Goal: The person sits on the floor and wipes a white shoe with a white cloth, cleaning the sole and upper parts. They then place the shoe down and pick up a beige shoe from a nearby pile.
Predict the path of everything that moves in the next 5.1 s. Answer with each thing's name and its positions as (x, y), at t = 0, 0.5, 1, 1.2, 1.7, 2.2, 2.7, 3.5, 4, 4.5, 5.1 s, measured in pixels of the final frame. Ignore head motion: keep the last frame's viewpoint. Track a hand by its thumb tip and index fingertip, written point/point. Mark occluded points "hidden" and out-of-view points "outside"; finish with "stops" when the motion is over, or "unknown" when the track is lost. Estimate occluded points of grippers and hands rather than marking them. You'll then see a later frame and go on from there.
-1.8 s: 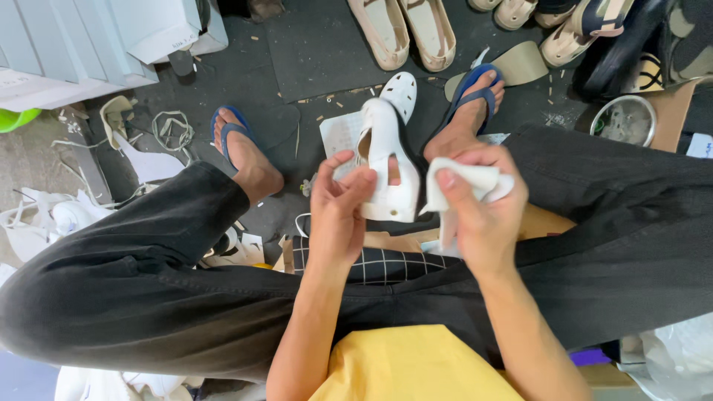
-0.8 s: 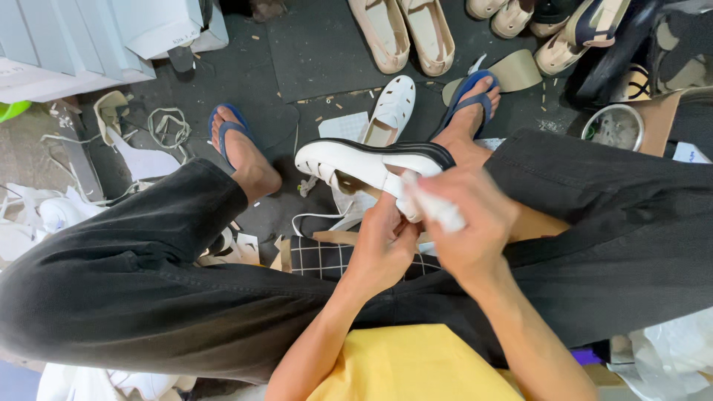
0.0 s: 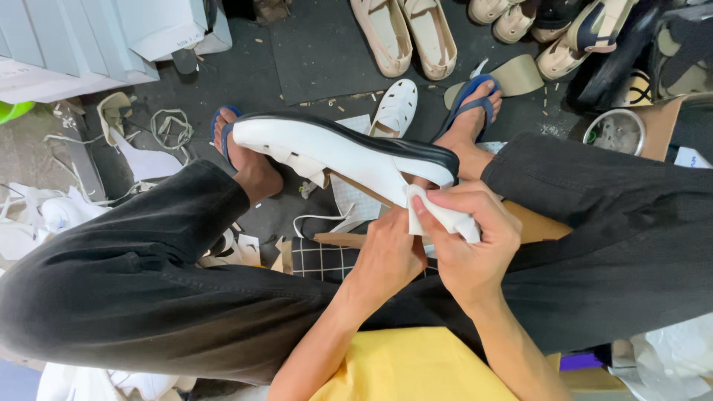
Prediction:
white cutout shoe with black sole: (345, 154) (352, 148) (411, 150) (411, 171) (386, 181) (360, 173) (357, 166) (375, 150) (376, 145) (385, 141) (325, 142)
white wiping cloth: (443, 215) (454, 223) (501, 156) (498, 174) (470, 216) (464, 292) (408, 273) (432, 218) (411, 208) (410, 230) (416, 236)
left hand: (405, 235)/(429, 207) (411, 235)/(417, 247) (425, 252)/(424, 269) (412, 244)/(426, 232) (376, 185)/(373, 152) (373, 204)/(353, 155) (383, 206)/(370, 175) (382, 215)/(399, 172) (350, 240)/(400, 176) (365, 260)/(419, 191) (324, 266)/(366, 173)
right hand: (417, 201)/(430, 203) (427, 209)/(437, 214) (497, 145)/(501, 143) (499, 166)/(501, 160) (452, 209)/(461, 205) (436, 282)/(449, 279) (393, 256)/(396, 259) (408, 206)/(424, 204) (409, 184)/(389, 184) (398, 210)/(386, 214) (409, 222)/(395, 220)

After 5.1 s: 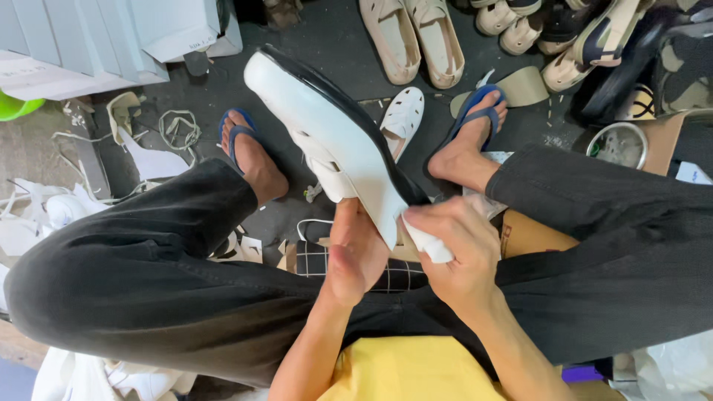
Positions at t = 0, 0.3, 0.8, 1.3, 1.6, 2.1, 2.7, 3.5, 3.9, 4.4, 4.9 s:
white cutout shoe with black sole: (338, 143) (393, 128) (380, 163) (376, 171) (369, 174) (380, 167) (376, 181) (371, 176) (367, 180) (368, 178) (362, 181)
white wiping cloth: (426, 238) (505, 151) (435, 175) (423, 184) (432, 176) (457, 130) (443, 155) (459, 155) (465, 158) (538, 107) (459, 161)
left hand: (334, 265)/(376, 174) (409, 242)/(410, 163) (319, 201)/(368, 149) (319, 217)/(369, 161) (332, 225)/(385, 164) (332, 206)/(384, 151) (363, 210)/(396, 161) (332, 217)/(366, 168) (379, 231)/(374, 170) (362, 232)/(366, 174) (366, 232)/(367, 171)
right hand: (418, 224)/(405, 222) (500, 131)/(499, 127) (420, 166)/(413, 159) (398, 157)/(414, 163) (409, 147)/(425, 158) (440, 110)/(454, 115) (416, 132)/(427, 134) (434, 130)/(447, 134) (440, 133)/(450, 136) (529, 91)/(543, 92) (439, 141)/(455, 149)

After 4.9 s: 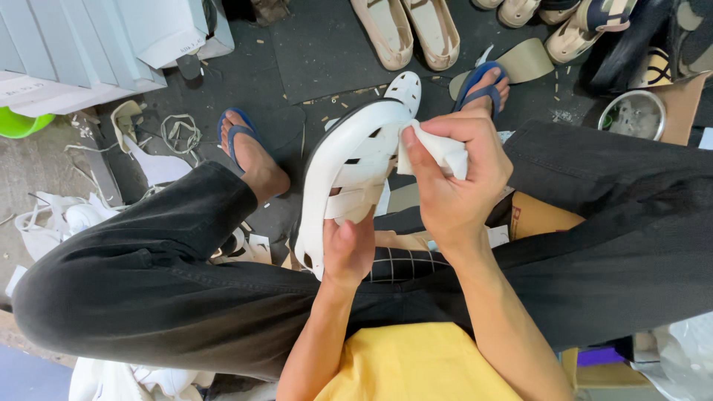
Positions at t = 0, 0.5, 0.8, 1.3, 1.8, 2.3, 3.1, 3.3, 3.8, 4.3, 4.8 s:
white cutout shoe with black sole: (345, 178) (351, 188) (351, 187) (352, 189) (348, 188) (350, 188) (351, 202) (352, 210) (340, 179) (356, 118) (370, 107)
white wiping cloth: (435, 151) (439, 166) (462, 157) (445, 179) (449, 171) (448, 175) (476, 154) (417, 197) (413, 159) (375, 113) (372, 120)
left hand: (350, 229)/(351, 167) (395, 241)/(387, 173) (388, 251)/(372, 179) (409, 244)/(380, 173) (388, 253)/(361, 177) (389, 252)/(364, 177) (401, 244)/(383, 198) (403, 233)/(409, 229) (354, 204)/(380, 179) (302, 127)/(354, 104) (325, 111)/(381, 98)
right hand: (412, 133)/(429, 139) (416, 147)/(434, 150) (441, 126)/(452, 138) (417, 143)/(431, 157) (428, 138)/(438, 148) (427, 143)/(441, 154) (456, 134)/(454, 134) (399, 172)/(399, 169) (411, 157)/(406, 137) (397, 115)/(369, 103) (391, 123)/(365, 113)

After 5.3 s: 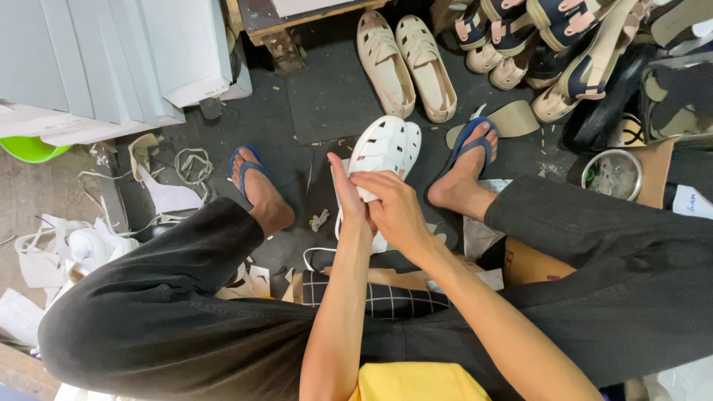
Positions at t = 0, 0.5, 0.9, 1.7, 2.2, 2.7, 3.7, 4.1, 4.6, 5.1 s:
white cutout shoe with black sole: (382, 158) (356, 159) (357, 159) (352, 153) (350, 168) (350, 168) (348, 168) (348, 170) (347, 167) (326, 152)
white wiping cloth: (365, 190) (355, 191) (362, 197) (413, 188) (371, 157) (359, 155) outside outside stops
left hand: (335, 171)/(377, 162) (311, 173)/(354, 154) (322, 165)/(359, 153) (333, 146)/(349, 141) (334, 192)/(330, 184) (344, 191)/(342, 180) (357, 207)/(357, 200) (359, 206)/(357, 199) (353, 193)/(343, 189) (310, 168)/(290, 169)
right hand: (379, 198)/(350, 184) (370, 211)/(344, 198) (379, 204)/(351, 196) (410, 184)/(405, 172) (371, 158)/(376, 148) (370, 153)/(363, 140) outside outside (349, 180)/(367, 148) (337, 148)/(337, 131)

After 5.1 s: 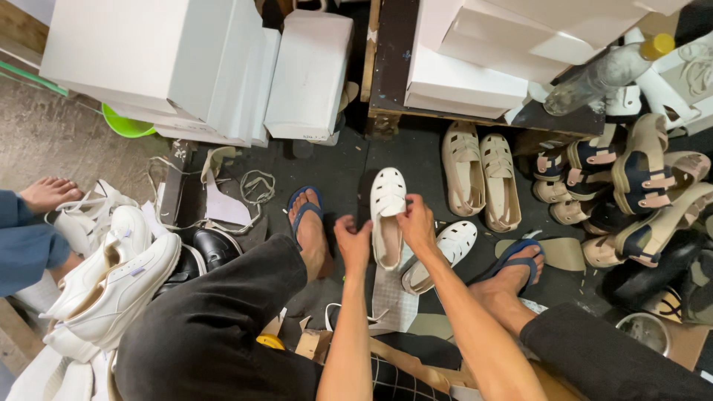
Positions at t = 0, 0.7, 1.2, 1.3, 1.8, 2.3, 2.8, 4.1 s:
white cutout shoe with black sole: (388, 217) (300, 167) (297, 179) (286, 179) (304, 183) (289, 175) stops
white shoebox lid: (309, 76) (310, 71) (282, 35) (257, 25) stops
beige insole with logo: hidden hidden (320, 77) (320, 77) (324, 74) (325, 80) (322, 85) (336, 91)
left hand: (372, 228)/(352, 221) (274, 179)/(307, 175) (274, 193)/(300, 187) (264, 199)/(293, 189) (284, 199)/(308, 200) (270, 187)/(296, 186) stops
right hand: (403, 219)/(407, 204) (339, 116)/(346, 113) (256, 99)/(263, 80) (250, 109)/(269, 87) (293, 106)/(329, 83) (324, 118)/(339, 91) (328, 115)/(339, 92) (303, 136)/(310, 94)

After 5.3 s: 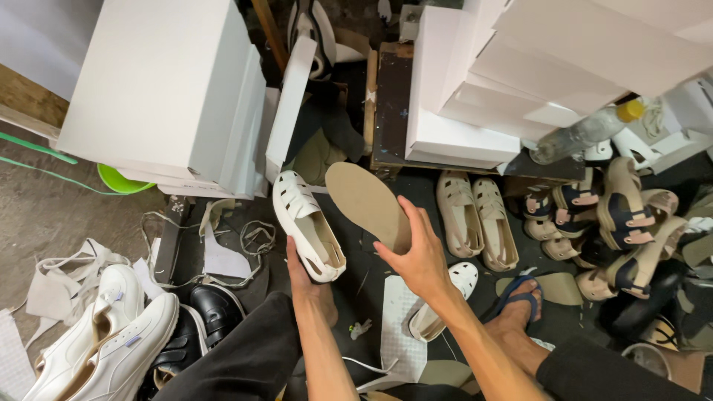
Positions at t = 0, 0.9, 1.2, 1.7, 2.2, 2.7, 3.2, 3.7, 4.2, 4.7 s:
white cutout shoe with black sole: (308, 225) (297, 225) (295, 227) (295, 229) (295, 227) (293, 227) (292, 225) (294, 225) (330, 221) (398, 243)
beige insole with logo: (369, 206) (317, 130) (316, 117) (308, 119) (308, 119) (308, 119) (308, 119) (308, 119) hidden hidden
beige insole: hidden hidden (304, 168) (304, 168) (304, 168) (304, 166) (322, 158) (332, 156) (485, 276) (489, 355)
left hand: (292, 242)/(312, 234) (278, 242)/(302, 231) (277, 246)/(310, 233) (277, 249)/(301, 233) (275, 245)/(300, 236) (271, 244)/(297, 233) (271, 242)/(296, 230) (273, 242)/(297, 231) (320, 240)/(311, 246) (378, 260)/(395, 252)
right hand: (374, 250)/(400, 203) (311, 153)/(339, 139) (316, 140)/(327, 124) (328, 177)/(324, 176) (316, 176)/(323, 160) (315, 180)/(321, 167) (354, 167)/(348, 155) (374, 154)/(370, 140) (464, 197)/(457, 191) (457, 305)/(466, 255)

